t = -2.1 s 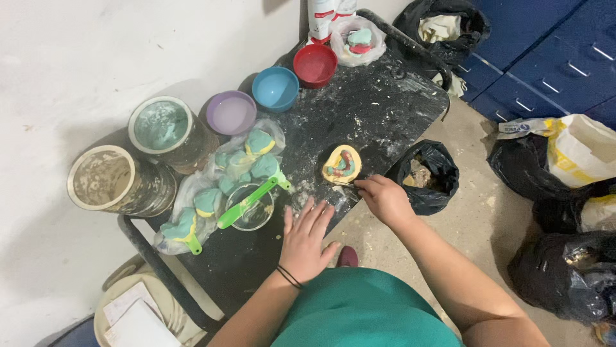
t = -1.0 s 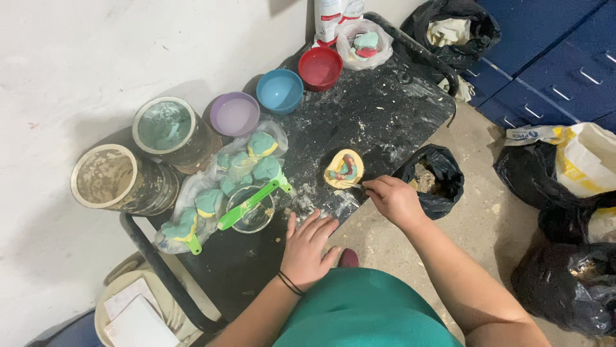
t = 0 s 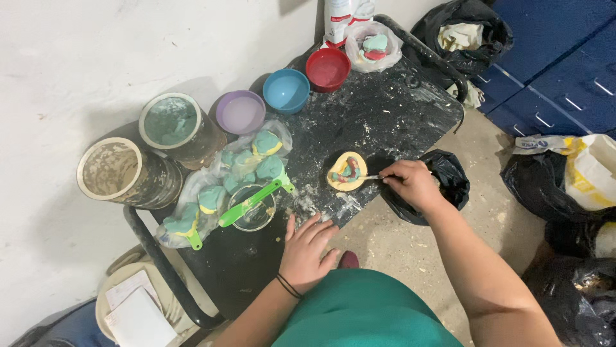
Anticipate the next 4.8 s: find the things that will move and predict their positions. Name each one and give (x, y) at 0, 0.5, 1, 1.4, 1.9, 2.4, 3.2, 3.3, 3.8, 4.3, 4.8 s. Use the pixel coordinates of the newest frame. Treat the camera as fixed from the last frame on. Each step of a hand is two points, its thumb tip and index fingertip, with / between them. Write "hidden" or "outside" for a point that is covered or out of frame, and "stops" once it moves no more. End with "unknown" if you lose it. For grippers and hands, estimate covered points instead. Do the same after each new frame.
small metal spatula: (376, 176) (379, 169) (376, 166) (376, 164) (374, 154) (378, 179) (373, 152) (372, 160) (372, 137) (328, 129) (372, 149)
left hand: (337, 249)/(337, 231) (335, 247)/(335, 230) (332, 244)/(332, 229) (333, 243)/(333, 228) (332, 245)/(332, 228) (337, 221)/(335, 202) (350, 226)/(334, 182) (345, 230)/(339, 201) (354, 217)/(329, 186) (347, 197)/(312, 162) (319, 194)/(321, 170)
right hand: (383, 179)/(381, 175) (387, 169)/(384, 165) (384, 166)/(380, 163) (383, 163)/(380, 159) (382, 155)/(379, 151) (388, 187)/(385, 179) (373, 160)/(375, 158) (380, 170)/(381, 164) (363, 146)/(363, 144) (324, 135)/(322, 143) (373, 167)/(375, 159)

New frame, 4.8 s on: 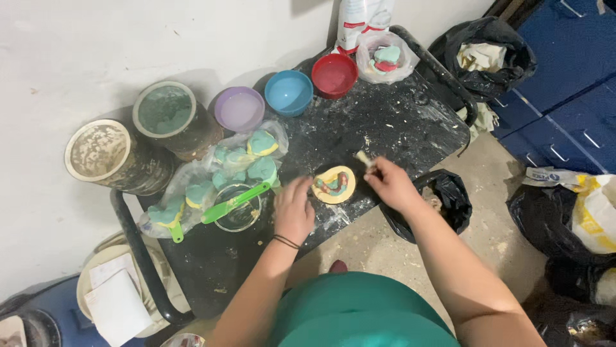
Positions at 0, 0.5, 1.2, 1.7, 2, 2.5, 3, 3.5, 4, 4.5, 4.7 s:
dental cast in round yellow plaster base: (334, 185) (336, 186) (337, 185) (336, 185) (337, 185) (336, 185) (335, 185) (335, 184) (349, 184) stops
small metal spatula: (368, 163) (351, 202) (351, 202) (350, 202) (351, 202) (364, 174) (367, 177) (364, 196) (372, 206) (361, 215) (352, 217)
left hand: (306, 203)/(311, 179) (321, 212)/(328, 187) (316, 212)/(328, 188) (315, 213)/(327, 188) (314, 212)/(328, 188) (314, 211)/(323, 184) (318, 212)/(318, 179) (324, 206)/(317, 165) (352, 210)/(340, 173) (336, 228)/(329, 184) (325, 241)/(317, 195)
right hand: (366, 182)/(369, 174) (362, 196)/(343, 188) (363, 198)/(343, 189) (361, 194)/(343, 189) (361, 195)/(343, 190) (373, 179)/(359, 168) (374, 185)/(371, 178) (372, 203)/(368, 196) (378, 213)/(375, 206) (364, 224)/(365, 215) (356, 225)/(357, 217)

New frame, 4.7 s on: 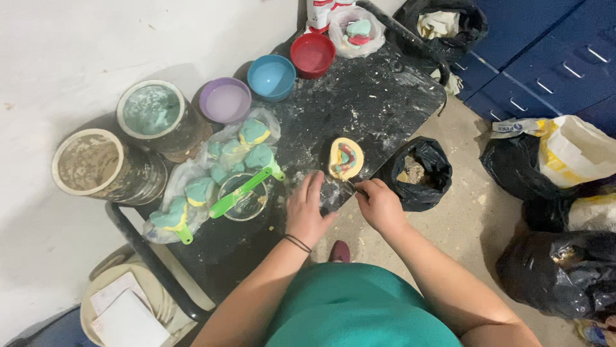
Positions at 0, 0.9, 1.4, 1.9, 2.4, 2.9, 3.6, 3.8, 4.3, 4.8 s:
small metal spatula: (354, 187) (276, 201) (365, 177) (359, 174) (363, 174) (370, 172) (376, 152) (375, 156) (397, 157) (381, 137)
left hand: (334, 214)/(320, 170) (268, 207)/(237, 164) (316, 227)/(313, 196) (324, 231)/(324, 209) (322, 229)/(323, 211) (322, 229)/(322, 210) (320, 228)/(322, 210) (321, 228)/(322, 210) (332, 207)/(328, 191) (367, 210)/(328, 155)
right hand: (360, 194)/(358, 187) (296, 207)/(292, 205) (376, 183)/(372, 174) (367, 178)/(362, 172) (373, 177)/(368, 172) (379, 174)/(374, 169) (384, 159)/(383, 151) (382, 163)/(382, 155) (396, 165)/(392, 167) (378, 144)/(372, 144)

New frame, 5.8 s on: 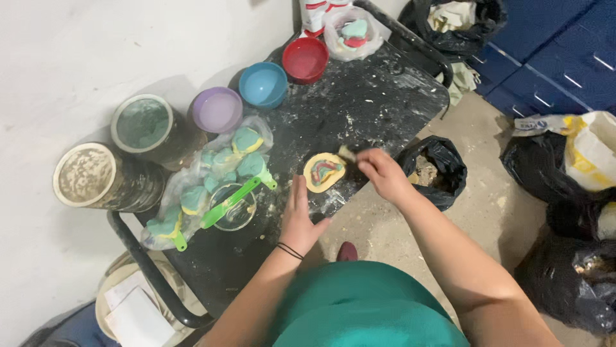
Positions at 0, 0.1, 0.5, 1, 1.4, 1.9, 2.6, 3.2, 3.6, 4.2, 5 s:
small metal spatula: (350, 156) (348, 179) (340, 181) (340, 175) (340, 177) (338, 176) (341, 179) (347, 179) (342, 178) stops
left hand: (329, 219)/(301, 174) (328, 224)/(300, 178) (326, 233)/(305, 194) (327, 239)/(319, 211) (322, 243)/(321, 223) (317, 244)/(317, 223) stops
right hand: (359, 163)/(356, 158) (354, 184)/(352, 180) (347, 183)/(347, 180) (351, 178)/(350, 173) (350, 180)/(350, 177) (345, 180)/(345, 176) (349, 181)/(349, 177) (355, 182)/(356, 178) (347, 179)/(349, 176) stops

